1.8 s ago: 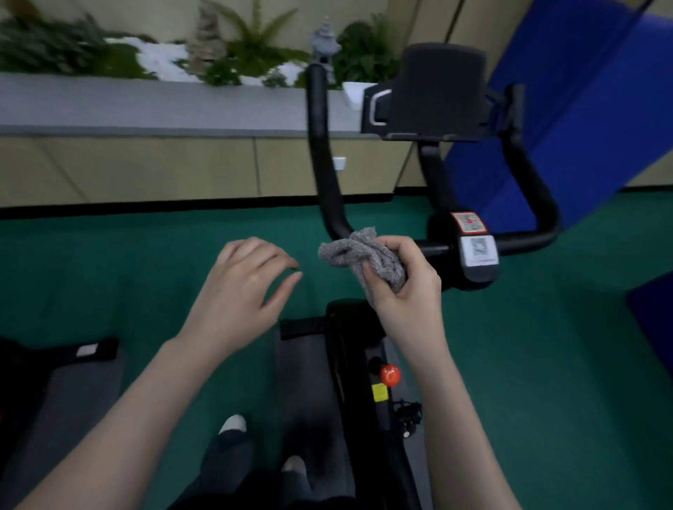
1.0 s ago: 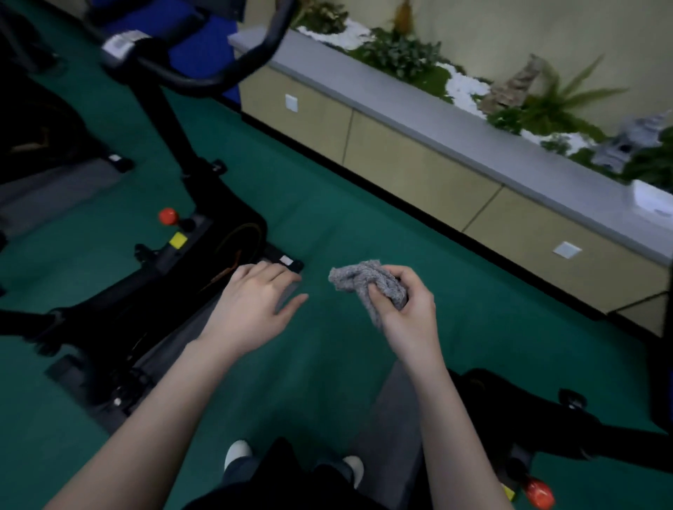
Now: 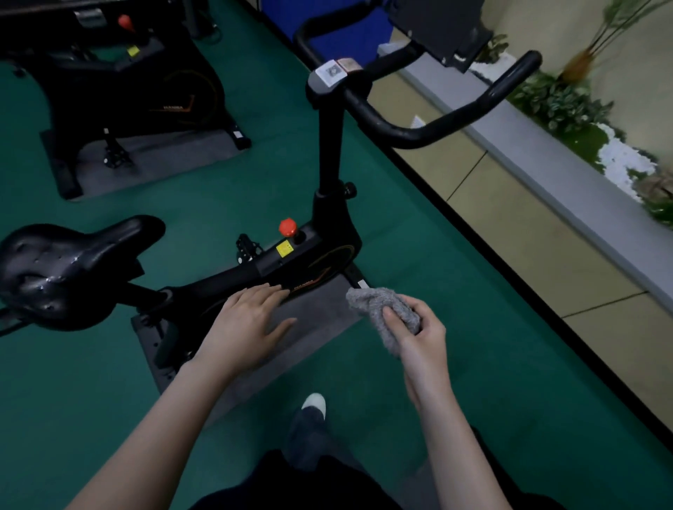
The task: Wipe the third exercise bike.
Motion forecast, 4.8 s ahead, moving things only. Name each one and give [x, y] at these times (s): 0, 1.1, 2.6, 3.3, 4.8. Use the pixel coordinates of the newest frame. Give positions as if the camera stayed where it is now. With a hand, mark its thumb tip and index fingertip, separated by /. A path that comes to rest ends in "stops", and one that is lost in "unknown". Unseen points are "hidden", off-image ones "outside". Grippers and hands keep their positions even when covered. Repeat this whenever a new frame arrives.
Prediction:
grey cleaning cloth: [385, 311] [357, 131] [371, 89] [370, 94] [377, 103]
left hand: [296, 316]/[289, 283] [321, 120]/[322, 111] [336, 86]/[345, 72] stops
right hand: [383, 308]/[387, 299] [357, 132]/[360, 121] [368, 87]/[373, 82] [365, 92]/[374, 91] [369, 96]/[368, 98]

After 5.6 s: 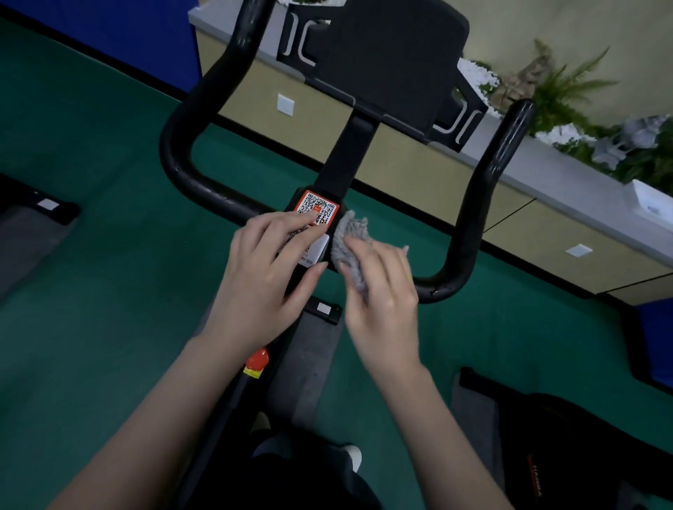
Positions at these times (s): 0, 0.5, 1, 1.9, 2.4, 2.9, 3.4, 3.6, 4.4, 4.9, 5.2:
grey cleaning cloth: [352, 248] [358, 327] [333, 301] [378, 316] [389, 321] [413, 322] [418, 301] [441, 296] [414, 275] stops
left hand: [319, 259]/[318, 222] [308, 255]/[318, 223] [307, 259]/[318, 223] [305, 260]/[319, 221] [348, 258]/[350, 234] [364, 272]/[349, 242] stops
right hand: [359, 273]/[358, 240] [347, 328]/[373, 302] [322, 287]/[324, 275] [364, 303]/[380, 297] [375, 303]/[391, 309] [395, 303]/[417, 301] [408, 317]/[418, 286] [425, 300]/[441, 281] [396, 267]/[403, 260] [415, 272]/[418, 265] [410, 265]/[409, 264]

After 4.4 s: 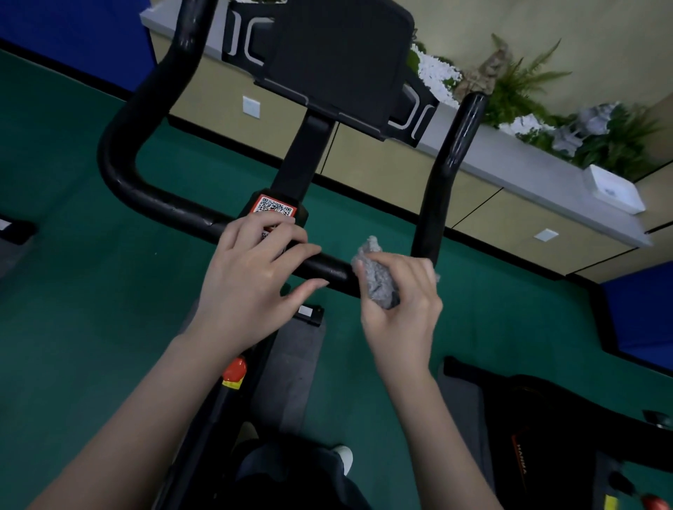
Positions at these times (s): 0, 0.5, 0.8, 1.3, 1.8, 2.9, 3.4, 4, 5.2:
grey cleaning cloth: [376, 273] [383, 277] [379, 276] [406, 275] [406, 272] [379, 263] [390, 266] [443, 272] [423, 230]
left hand: [323, 272]/[309, 244] [323, 272]/[309, 244] [323, 272]/[309, 244] [323, 270]/[309, 244] [323, 271]/[309, 245] [324, 270]/[310, 243] [323, 269]/[309, 244] [323, 268]/[307, 242] [395, 288]/[379, 270]
right hand: [359, 267]/[366, 259] [378, 270]/[381, 263] [372, 264]/[372, 263] [394, 270]/[404, 264] [418, 274]/[409, 260] [353, 260]/[354, 266] [385, 262]/[374, 261] [444, 279]/[454, 271] [430, 241]/[422, 228]

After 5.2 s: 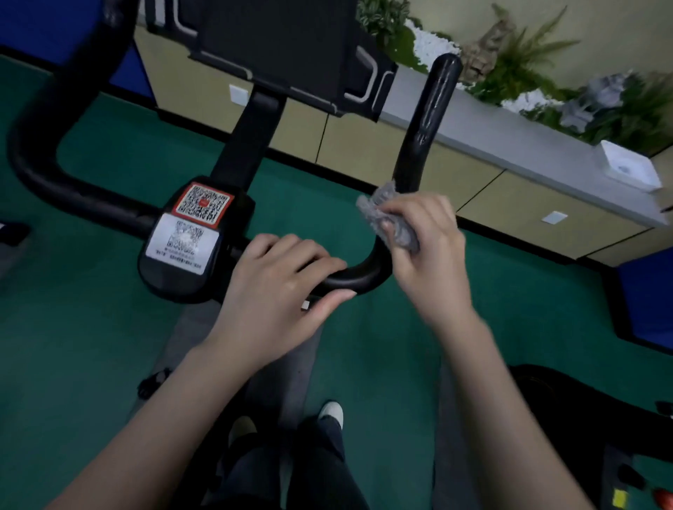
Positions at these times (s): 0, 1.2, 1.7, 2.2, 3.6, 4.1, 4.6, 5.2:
grey cleaning cloth: [387, 217] [401, 217] [423, 216] [400, 267] [413, 231] [425, 218] [402, 188] [383, 205]
left hand: [351, 284]/[337, 264] [395, 265]/[372, 251] [397, 263]/[372, 248] [395, 269]/[375, 247] [393, 269]/[375, 247] [393, 269]/[379, 247] [396, 271]/[379, 247] [400, 270]/[383, 246]
right hand: [395, 229]/[385, 214] [402, 223]/[396, 213] [422, 224]/[433, 206] [409, 265]/[408, 251] [411, 221]/[407, 201] [418, 219]/[427, 198] [417, 204]/[395, 187] [378, 212]/[374, 231]

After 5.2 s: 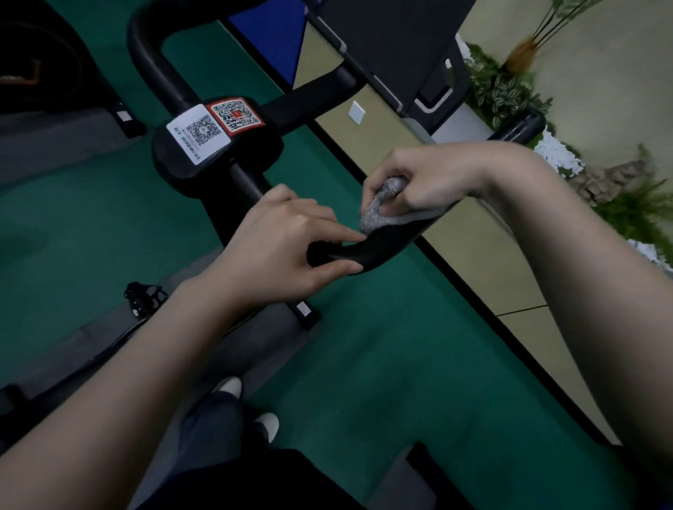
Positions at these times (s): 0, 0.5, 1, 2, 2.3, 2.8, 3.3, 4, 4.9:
grey cleaning cloth: [391, 206] [400, 192] [416, 200] [459, 210] [454, 218] [448, 226] [428, 222] [426, 226] [465, 158]
left hand: [366, 264]/[368, 239] [363, 261]/[366, 239] [362, 259]/[361, 242] [427, 224]/[417, 197] [426, 223]/[414, 197] [426, 224]/[414, 198] [429, 224]/[418, 198] [426, 225]/[416, 199] [437, 219]/[414, 201]
right hand: [384, 211]/[369, 225] [400, 198]/[386, 213] [427, 223]/[407, 195] [447, 218]/[464, 198] [451, 222]/[474, 206] [437, 226]/[452, 209] [421, 225]/[421, 197] [423, 223]/[423, 200] [486, 169]/[465, 147]

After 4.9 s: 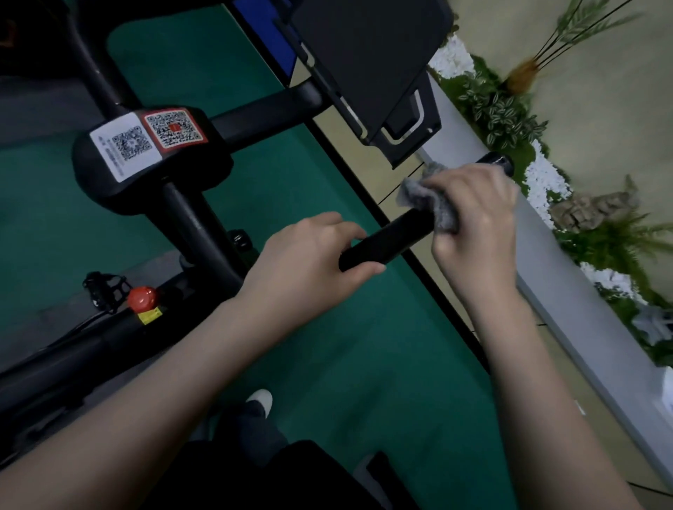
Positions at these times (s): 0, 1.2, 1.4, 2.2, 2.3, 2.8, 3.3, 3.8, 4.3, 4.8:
grey cleaning cloth: [429, 196] [436, 176] [431, 199] [457, 228] [460, 223] [425, 221] [494, 206] [504, 157] [487, 139] [496, 180]
left hand: [388, 262]/[370, 236] [406, 246]/[387, 215] [416, 245]/[405, 213] [413, 242]/[409, 211] [411, 241]/[409, 212] [413, 245]/[412, 214] [440, 225]/[429, 195] [431, 224]/[428, 198] stops
right hand: [450, 210]/[430, 185] [454, 184]/[433, 171] [446, 208]/[436, 182] [452, 226]/[461, 215] [454, 215]/[462, 201] [429, 220]/[418, 198] [487, 201]/[510, 195] [501, 170]/[505, 142] [471, 147]/[463, 141] [507, 170]/[482, 160]

